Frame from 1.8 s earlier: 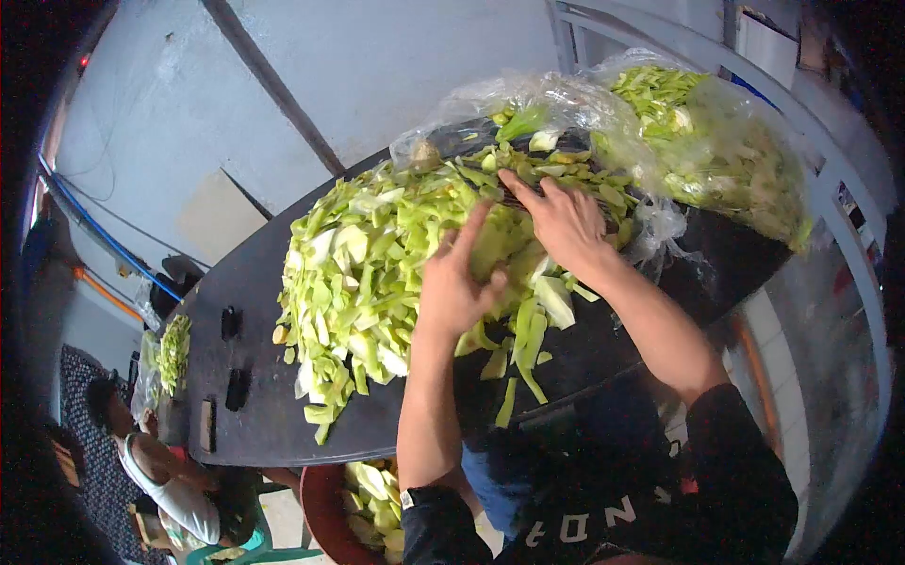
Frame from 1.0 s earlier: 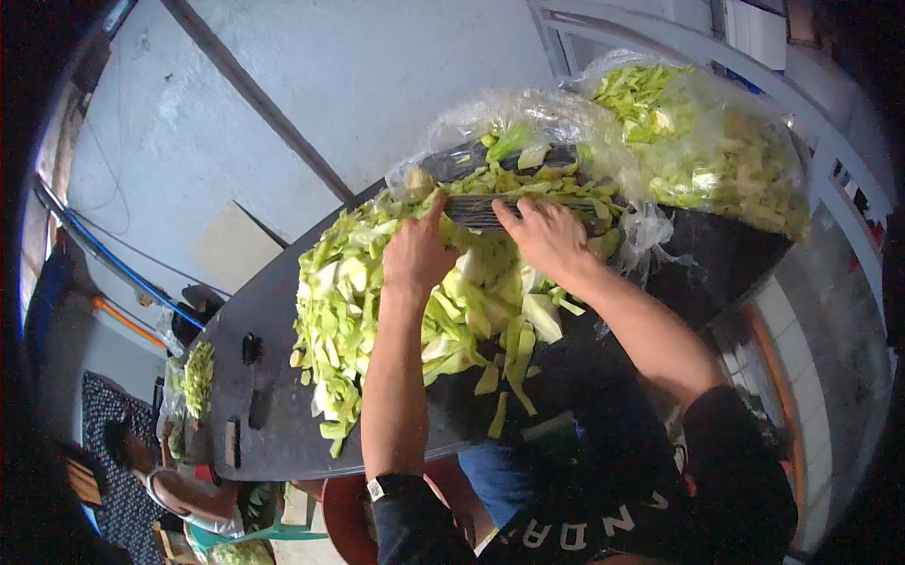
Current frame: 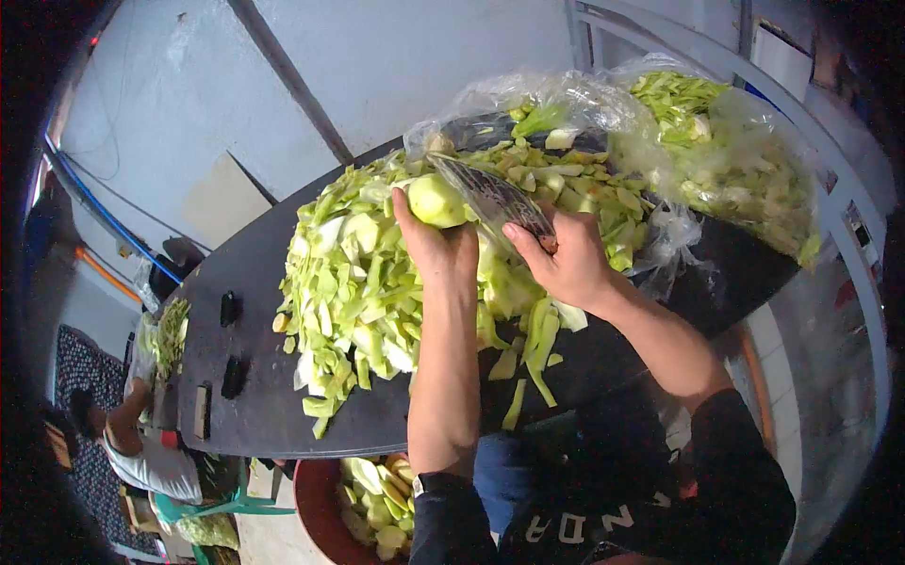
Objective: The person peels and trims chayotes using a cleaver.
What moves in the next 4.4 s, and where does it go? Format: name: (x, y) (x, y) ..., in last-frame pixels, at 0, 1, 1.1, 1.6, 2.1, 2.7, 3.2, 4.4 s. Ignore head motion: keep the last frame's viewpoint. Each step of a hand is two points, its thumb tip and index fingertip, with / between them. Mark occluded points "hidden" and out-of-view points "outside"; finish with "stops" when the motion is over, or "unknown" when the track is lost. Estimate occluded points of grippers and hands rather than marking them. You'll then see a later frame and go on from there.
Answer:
cleaver with a dark streaked blade: (498, 202) (482, 226) (486, 224) (490, 220) (515, 210) (522, 202) (511, 205) (496, 245)
peeled pale green chayote: (437, 201) (425, 222) (428, 221) (444, 224) (459, 228) (476, 225) (488, 227) (495, 230)
left hand: (395, 190)/(425, 174) (379, 208)/(391, 198) (382, 207)/(395, 196) (398, 207)/(418, 196) (460, 225)/(446, 195) (493, 238)/(475, 197) (497, 213)/(483, 192) (460, 202)/(492, 185)
right hand: (513, 228)/(520, 224) (501, 250)/(513, 250) (504, 251)/(508, 238) (506, 249)/(510, 237) (517, 242)/(530, 241) (519, 261)/(524, 222) (509, 264)/(513, 233) (505, 289)/(512, 260)

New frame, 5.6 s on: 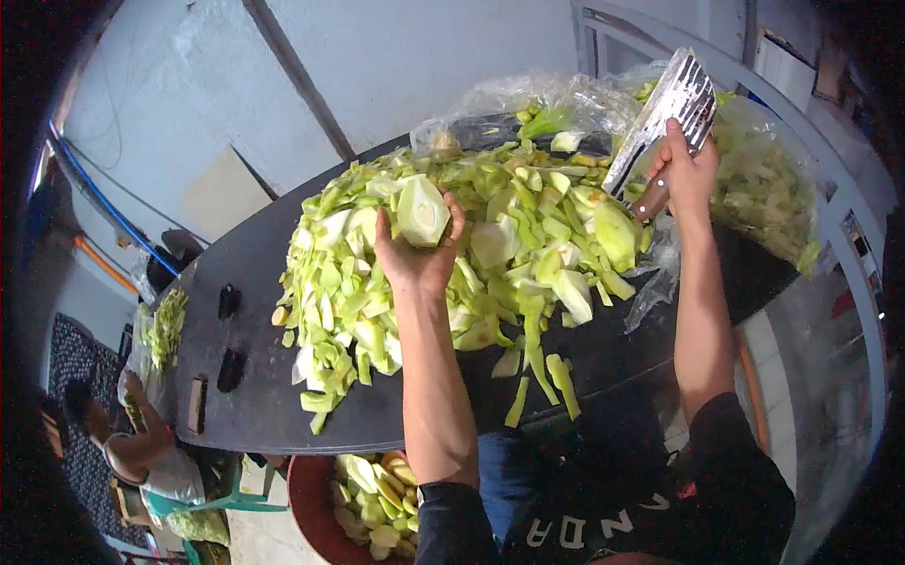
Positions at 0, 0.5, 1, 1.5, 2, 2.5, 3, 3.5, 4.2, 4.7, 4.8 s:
cleaver with a dark streaked blade: (667, 124) (525, 221) (534, 204) (537, 208) (541, 200) (537, 197) (540, 196) (462, 271) (460, 259) (488, 215) (501, 204)
peeled pale green chayote: (421, 210) (443, 208) (474, 211) (478, 212) (498, 220) (502, 219) (497, 225) (421, 229) (446, 227) (458, 220) (456, 222)
left hand: (382, 212)/(413, 192) (399, 190)/(437, 163) (437, 189)/(472, 171) (437, 188)/(474, 174) (458, 193)/(496, 178) (463, 190)/(505, 179) (463, 188)/(502, 185) (366, 238)/(391, 201) (404, 232)/(431, 203) (412, 202)/(453, 181) (402, 210)/(442, 187)
right hand: (670, 119)/(673, 137) (533, 215)/(548, 227) (551, 198)/(570, 213) (555, 202)/(568, 217) (549, 201)/(572, 218) (545, 201)/(565, 220) (554, 198)/(572, 216) (509, 287)/(509, 278) (509, 280)/(509, 267) (514, 246)/(527, 246) (521, 235)/(529, 233)

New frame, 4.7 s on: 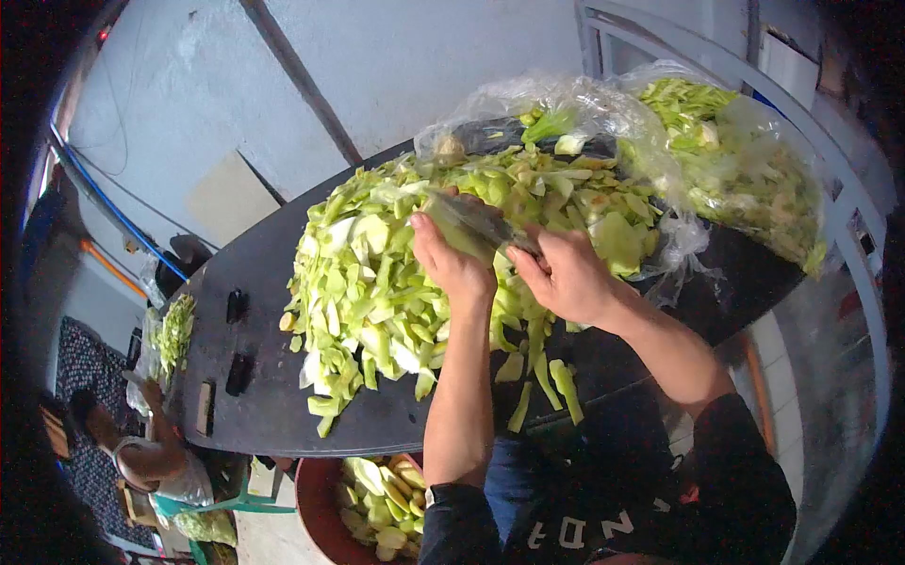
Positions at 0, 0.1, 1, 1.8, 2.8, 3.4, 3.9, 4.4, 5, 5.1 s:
cleaver with a dark streaked blade: (488, 223) (501, 212) (463, 254) (494, 209) (551, 198) (627, 116) (654, 106) (668, 104) (585, 167) (552, 206)
peeled pale green chayote: (458, 229) (457, 230) (437, 227) (442, 235) (398, 247) (324, 504) hidden hidden hidden hidden
peeled chayote half: (618, 242) (618, 242) (618, 242) (618, 242) (618, 242) (618, 242) (618, 242) (623, 236) (476, 206) (463, 210)
left hand: (412, 212)/(453, 189) (403, 219)/(442, 195) (390, 238)/(425, 204) (385, 233)/(423, 200) (360, 235)/(391, 229) (301, 508)/(300, 491) (305, 456)/(292, 444) (638, 256)/(629, 213) (442, 183)/(474, 162) (430, 193)/(454, 166)
right hand: (514, 254)/(527, 254) (521, 243)/(530, 240) (507, 277)/(508, 266) (531, 239)/(539, 235) (552, 209)/(562, 205) (631, 147)/(640, 155) (659, 136)/(667, 150) (670, 132)/(682, 147) (594, 183)/(606, 201) (565, 211)/(582, 229)

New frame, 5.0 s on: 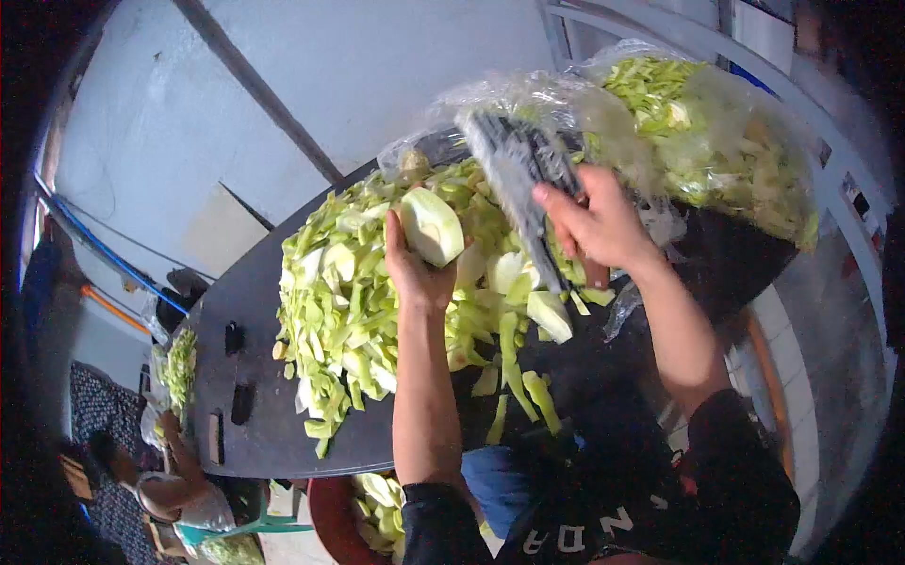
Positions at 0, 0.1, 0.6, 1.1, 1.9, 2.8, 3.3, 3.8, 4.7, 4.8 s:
cleaver with a dark streaked blade: (526, 177) (496, 222) (478, 245) (482, 231) (482, 220) (427, 315) (424, 307) (424, 294) (438, 270) (448, 260)
peeled chayote half: (430, 226) (417, 233) (409, 246) (452, 252) (426, 257) (377, 279) (397, 274) (407, 269) (410, 275) (420, 270)
left hand: (390, 210)/(421, 184) (378, 223)/(400, 192) (360, 233)/(394, 201) (398, 236)/(432, 212) (369, 251)/(402, 221) (326, 296)/(349, 263) (348, 288)/(375, 255) (351, 285)/(387, 243) (360, 262)/(408, 222) (370, 252)/(414, 216)
right hand: (537, 192)/(554, 210) (509, 227)/(531, 242) (491, 245)/(514, 258) (489, 239)/(514, 255) (493, 229)/(517, 251) (471, 325)/(465, 314) (474, 319)/(471, 309) (472, 322)/(469, 306) (469, 293)/(484, 287) (474, 282)/(493, 280)

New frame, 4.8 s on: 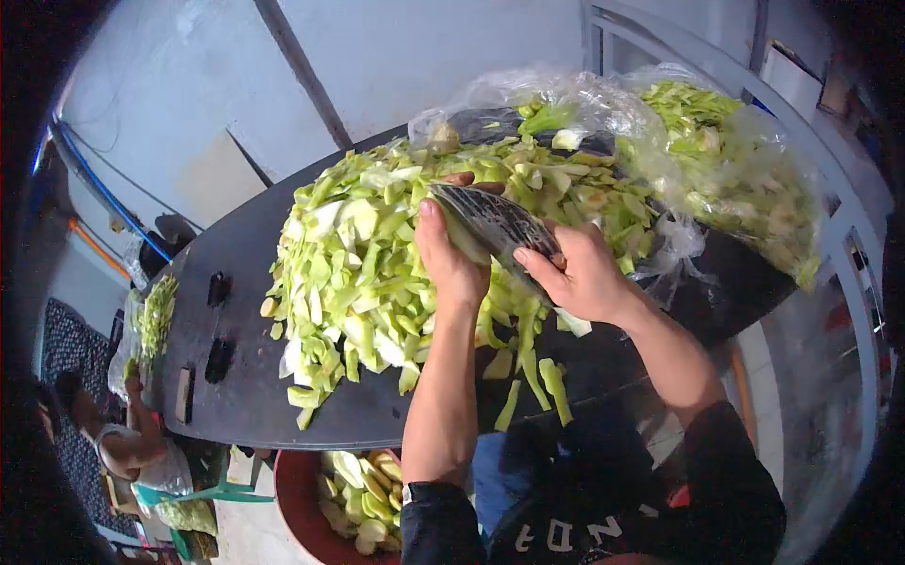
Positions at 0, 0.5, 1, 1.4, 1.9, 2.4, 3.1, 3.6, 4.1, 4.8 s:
cleaver with a dark streaked blade: (498, 229) (539, 191) (606, 147) (612, 139) (640, 130) (635, 131) (642, 130) (655, 127) (641, 132) (625, 141)
peeled chayote half: (464, 234) (452, 227) (335, 302) (342, 514) hidden hidden hidden hidden hidden hidden
pile of green chayote peels: (407, 251) (407, 251) (407, 251) (407, 251) (407, 251) (414, 246) (416, 243) (423, 248) stops
left hand: (420, 204)/(467, 178) (401, 208)/(450, 181) (296, 307)/(307, 277) (331, 528)/(326, 512) (533, 434)/(548, 402) (496, 347)/(497, 332) (511, 309)/(517, 265) (616, 305)/(629, 262) (528, 302)/(539, 265) (388, 229)/(373, 195)
right hand: (523, 255)/(539, 257) (545, 211)/(554, 220) (599, 170)/(603, 183) (605, 169)/(608, 179) (633, 155)/(632, 159) (634, 157)/(635, 160) (641, 150)/(644, 154) (649, 147)/(651, 150) (636, 154)/(638, 159) (624, 160)/(626, 166)

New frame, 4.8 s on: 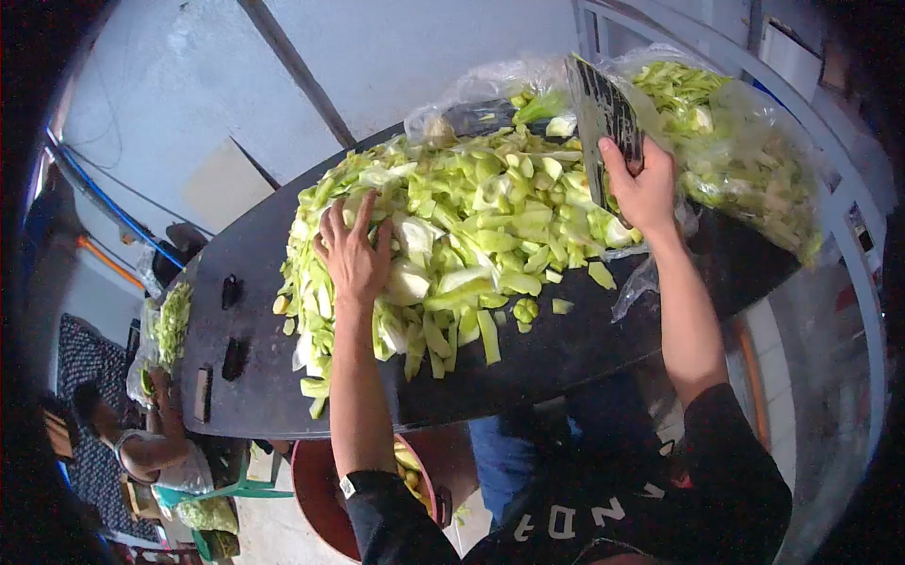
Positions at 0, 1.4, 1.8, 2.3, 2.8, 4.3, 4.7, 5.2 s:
cleaver with a dark streaked blade: (605, 124) (644, 113) (659, 104) (659, 104) (658, 102) (505, 167) (462, 207) (471, 222)
whole green unpeeled chayote: (542, 107) (542, 107) (542, 107) (541, 89) (539, 50) (460, 213) (445, 225) (421, 228)
crumpled clear plastic bag: (526, 92) (545, 85) (566, 66) (555, 100) (544, 96) stops
left hand: (386, 224)/(370, 193) (536, 126)/(533, 115) (577, 60)/(569, 45) (552, 127)/(547, 97) (562, 74)/(531, 32) (483, 235)/(427, 206) (476, 238)/(421, 203) (415, 244)/(442, 215)
right hand: (605, 143)/(609, 149) (651, 130)/(653, 133) (674, 128)/(684, 137) (673, 132)/(682, 137) (665, 137)/(671, 141) (537, 187)/(528, 176) (524, 219)/(514, 208) (523, 235)/(523, 223)

